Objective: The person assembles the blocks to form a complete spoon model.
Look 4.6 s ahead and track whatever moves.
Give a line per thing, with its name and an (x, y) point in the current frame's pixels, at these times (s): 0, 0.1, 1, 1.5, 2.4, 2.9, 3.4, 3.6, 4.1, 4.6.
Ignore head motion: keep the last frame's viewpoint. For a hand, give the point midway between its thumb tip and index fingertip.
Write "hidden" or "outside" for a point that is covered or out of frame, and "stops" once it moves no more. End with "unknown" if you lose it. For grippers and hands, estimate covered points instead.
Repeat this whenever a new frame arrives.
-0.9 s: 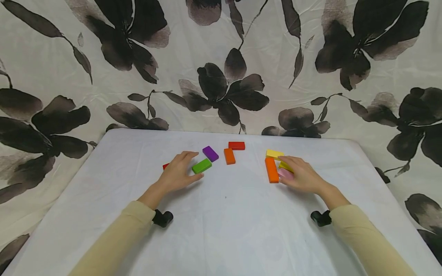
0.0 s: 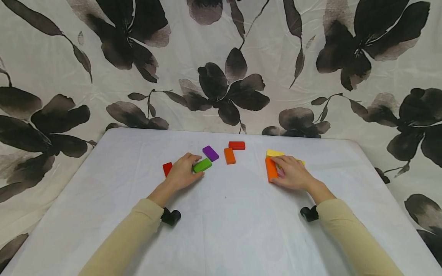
long orange block: (271, 169) (271, 170) (271, 169) (271, 169) (261, 175) (251, 182) (243, 190) (243, 191) stops
right hand: (264, 168) (263, 168) (261, 169) (261, 169) (252, 174) (242, 181) (234, 189) unknown

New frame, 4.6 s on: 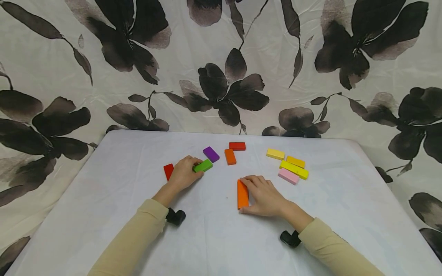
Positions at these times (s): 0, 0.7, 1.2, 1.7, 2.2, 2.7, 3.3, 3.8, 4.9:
green block: (203, 166) (203, 166) (203, 166) (204, 166) (217, 166) (230, 169) (236, 174) stops
left hand: (197, 167) (197, 167) (197, 167) (198, 167) (210, 167) (223, 169) (230, 172) stops

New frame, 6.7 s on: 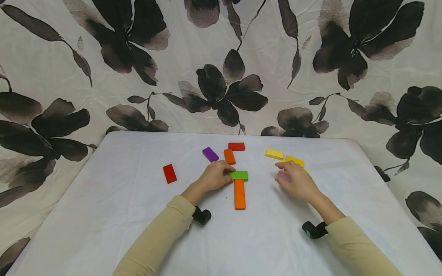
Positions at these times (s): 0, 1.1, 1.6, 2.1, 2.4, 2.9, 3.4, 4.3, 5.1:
pink block: (284, 176) (285, 174) (285, 174) (282, 175) (277, 179) (269, 190) (259, 208) (250, 218) (250, 220)
right hand: (268, 172) (278, 174) (278, 173) (276, 174) (271, 179) (262, 190) (252, 207) (242, 218) (245, 216)

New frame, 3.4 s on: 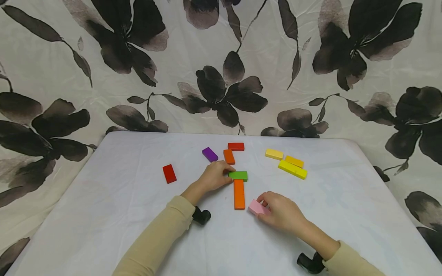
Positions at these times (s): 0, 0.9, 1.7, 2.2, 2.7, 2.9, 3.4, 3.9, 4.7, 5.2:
pink block: (258, 209) (249, 219) (249, 221) (250, 225) (245, 225) (242, 224) (241, 222) stops
right hand: (251, 208) (241, 218) (244, 217) (243, 223) (237, 224) (235, 223) (233, 222) (232, 222) (239, 215) (250, 202)

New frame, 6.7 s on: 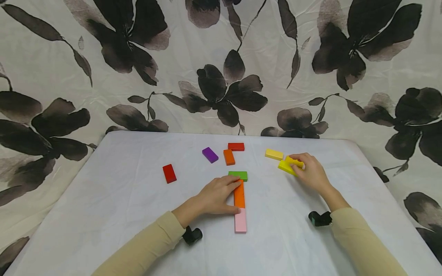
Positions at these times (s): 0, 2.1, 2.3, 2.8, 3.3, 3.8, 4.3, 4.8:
golden yellow block: (294, 162) (295, 159) (296, 159) (292, 165) (282, 182) (275, 205) (267, 228) (260, 241)
right hand: (283, 161) (290, 160) (290, 159) (287, 166) (277, 182) (269, 205) (260, 228) (253, 240)

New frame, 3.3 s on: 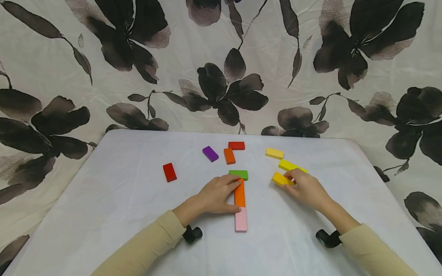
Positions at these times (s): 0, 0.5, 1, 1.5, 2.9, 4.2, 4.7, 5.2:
golden yellow block: (282, 181) (276, 204) (267, 227) (261, 240) (254, 249) (242, 246) stops
right hand: (277, 182) (269, 204) (260, 227) (253, 239) (249, 247) (234, 247) (235, 246) (246, 224)

